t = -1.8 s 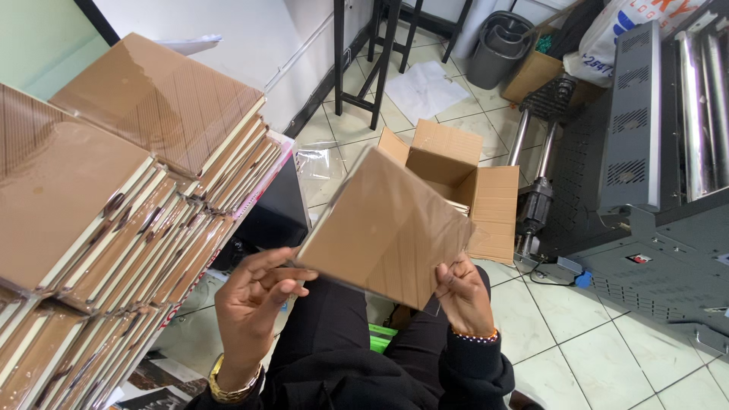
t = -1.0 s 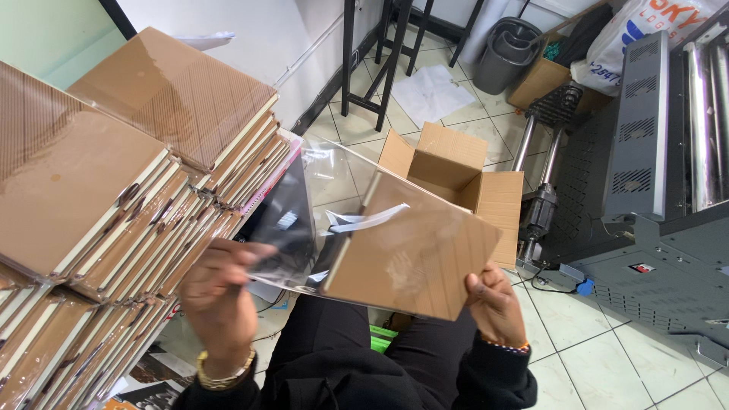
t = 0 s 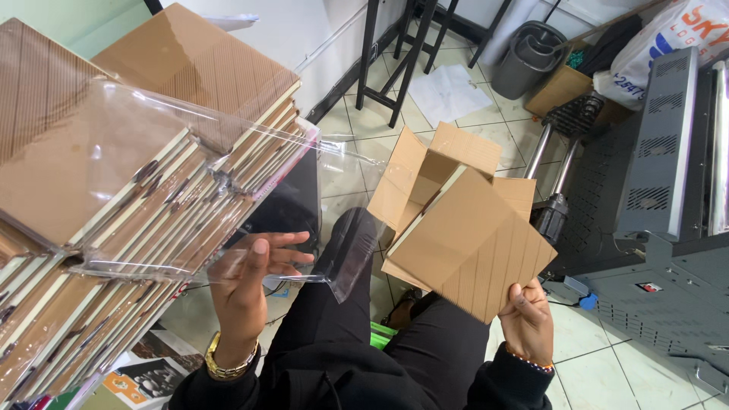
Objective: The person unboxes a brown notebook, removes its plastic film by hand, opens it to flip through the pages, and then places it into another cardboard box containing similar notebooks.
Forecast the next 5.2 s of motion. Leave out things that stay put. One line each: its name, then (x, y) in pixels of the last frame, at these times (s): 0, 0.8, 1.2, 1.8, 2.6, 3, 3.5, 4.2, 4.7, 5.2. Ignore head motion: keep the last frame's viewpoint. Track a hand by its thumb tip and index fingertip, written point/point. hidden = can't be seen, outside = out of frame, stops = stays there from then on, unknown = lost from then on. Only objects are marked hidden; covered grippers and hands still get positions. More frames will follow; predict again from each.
brown notebook: (470, 243) (562, 242) (534, 250) (518, 242) (494, 232) (498, 223) (523, 207) (485, 187) (469, 203) (465, 209)
clear plastic sleeve: (228, 188) (250, 183) (342, 222) (365, 211) (316, 166) stops
left hand: (262, 241)/(294, 240) (287, 224)/(295, 222) (355, 241)/(360, 236) (392, 221)/(388, 212) (366, 170)/(374, 174) (452, 190)/(455, 201) (434, 220)/(434, 214) (450, 218)/(452, 215) (449, 218)/(453, 209) (454, 219)/(455, 202)
right hand: (515, 287)/(512, 266) (575, 294)/(565, 270) (559, 291)/(564, 272) (541, 272)/(549, 265) (517, 255)/(517, 258) (512, 244)/(523, 244) (518, 228)/(532, 228) (487, 199)/(488, 192) (477, 210)/(472, 203) (474, 225)/(468, 213)

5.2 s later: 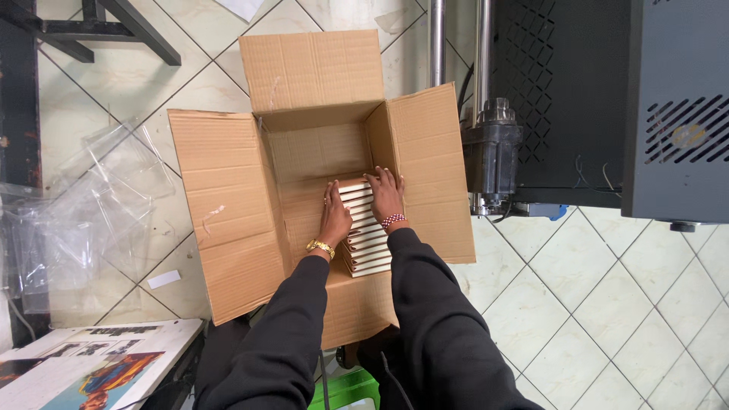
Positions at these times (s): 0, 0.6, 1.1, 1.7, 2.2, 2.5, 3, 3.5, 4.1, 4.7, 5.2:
left hand: (349, 210)/(337, 181) (347, 212)/(342, 182) (324, 202)/(325, 178) outside unknown
right hand: (380, 193)/(364, 177) (385, 195)/(374, 179) (392, 190)/(387, 166) outside outside unknown

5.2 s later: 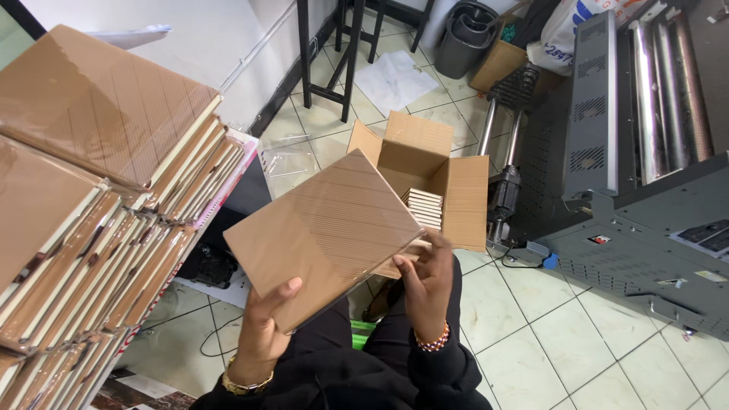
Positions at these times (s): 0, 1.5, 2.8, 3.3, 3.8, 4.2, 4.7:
brown notebook: (322, 239) (317, 254) (314, 254) (324, 252) (323, 258) (330, 256) (327, 266)
clear plastic sleeve: (322, 239) (317, 254) (314, 254) (324, 252) (326, 261) (332, 253) (327, 266)
left hand: (295, 282)/(280, 242) (295, 290)/(281, 251) (292, 287)/(279, 249) (295, 285)/(285, 250) (310, 297)/(295, 260) (319, 302)/(310, 273) (322, 311)/(314, 282)
right hand: (397, 256)/(420, 233) (414, 253)/(409, 243) (400, 255)/(403, 244) (413, 251)/(413, 247) (432, 233)/(430, 237) (450, 227)/(445, 233) (401, 242)/(406, 246)

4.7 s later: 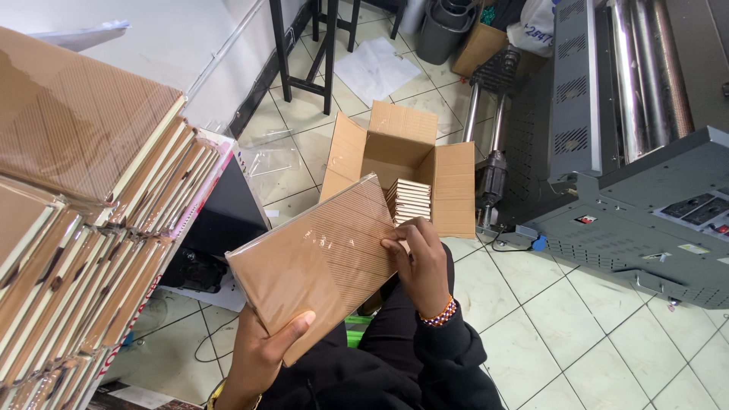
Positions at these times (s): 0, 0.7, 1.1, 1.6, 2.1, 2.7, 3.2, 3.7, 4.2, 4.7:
brown notebook: (316, 264) (330, 276) (342, 286) (334, 281) (332, 265) (339, 287) (328, 293) (360, 261) (376, 268) (373, 266)
clear plastic sleeve: (316, 264) (332, 276) (342, 286) (341, 281) (337, 266) (342, 287) (331, 293) (360, 261) (376, 268) (373, 266)
left hand: (309, 315)/(300, 284) (310, 328)/(309, 319) (322, 332)/(325, 307) (296, 313)/(295, 291) (308, 305)/(296, 283) (300, 326)/(294, 303) (207, 303)/(263, 259) (285, 328)/(279, 338) (305, 340)/(312, 351) (318, 348)/(298, 337)
right hand: (388, 237)/(393, 241) (430, 279)/(434, 237) (420, 231)/(423, 244) (446, 231)/(457, 237) (526, 267)/(497, 266) (428, 266)/(416, 258) (414, 284)/(400, 259) (421, 273)/(410, 246) (433, 267)/(410, 252) (430, 275)/(411, 263)

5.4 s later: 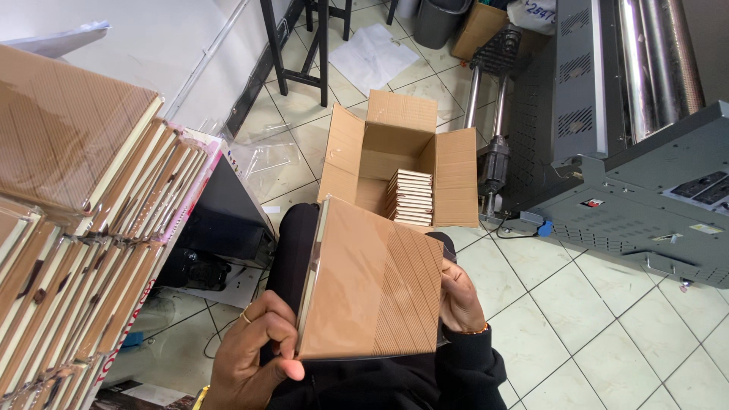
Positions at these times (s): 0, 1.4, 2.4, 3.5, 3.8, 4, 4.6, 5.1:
brown notebook: (371, 282) (426, 291) (484, 247) (439, 231) (398, 232) (385, 264) (370, 285) (366, 274)
clear plastic sleeve: (369, 282) (338, 296) (274, 162) (262, 159) stops
left hand: (302, 368)/(286, 360) (295, 276)/(296, 271) (290, 195)/(287, 190) (350, 217)/(376, 213) (355, 238)/(360, 229) (345, 243)/(352, 228) (347, 245)/(363, 246) (353, 257)/(361, 261)
right hand: (438, 275)/(419, 262) (491, 270)/(476, 251) (542, 252)/(535, 250) (497, 267)/(497, 254) (488, 271)/(451, 263) (427, 289)/(418, 276) (407, 295)/(390, 279) (422, 277)/(395, 266)

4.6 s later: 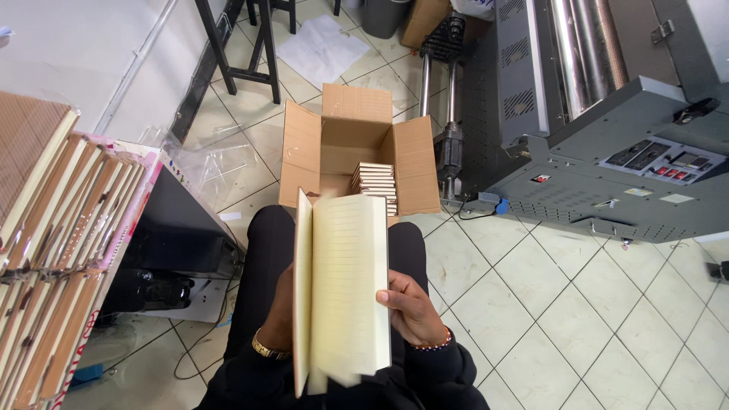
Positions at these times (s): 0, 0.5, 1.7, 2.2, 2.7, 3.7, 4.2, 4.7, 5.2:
brown notebook: (339, 288) (335, 277) (350, 271) (348, 275) (346, 278) (338, 279) (326, 278) (343, 261) (398, 232)
left hand: (313, 250)/(330, 248) (321, 259)/(330, 263) (321, 268)/(316, 254) (314, 270)/(312, 254) (304, 263)/(321, 252) (319, 282)/(321, 268) (310, 271)/(314, 260) (321, 262)/(316, 245) (352, 299)/(352, 286)
right hand: (377, 295)/(359, 280) (390, 276)/(363, 266) (381, 282)/(368, 269) (385, 273)/(366, 263) (380, 270)/(363, 254) (376, 270)/(358, 252) (376, 269)/(355, 252) (396, 261)/(370, 245) (428, 261)/(427, 238)

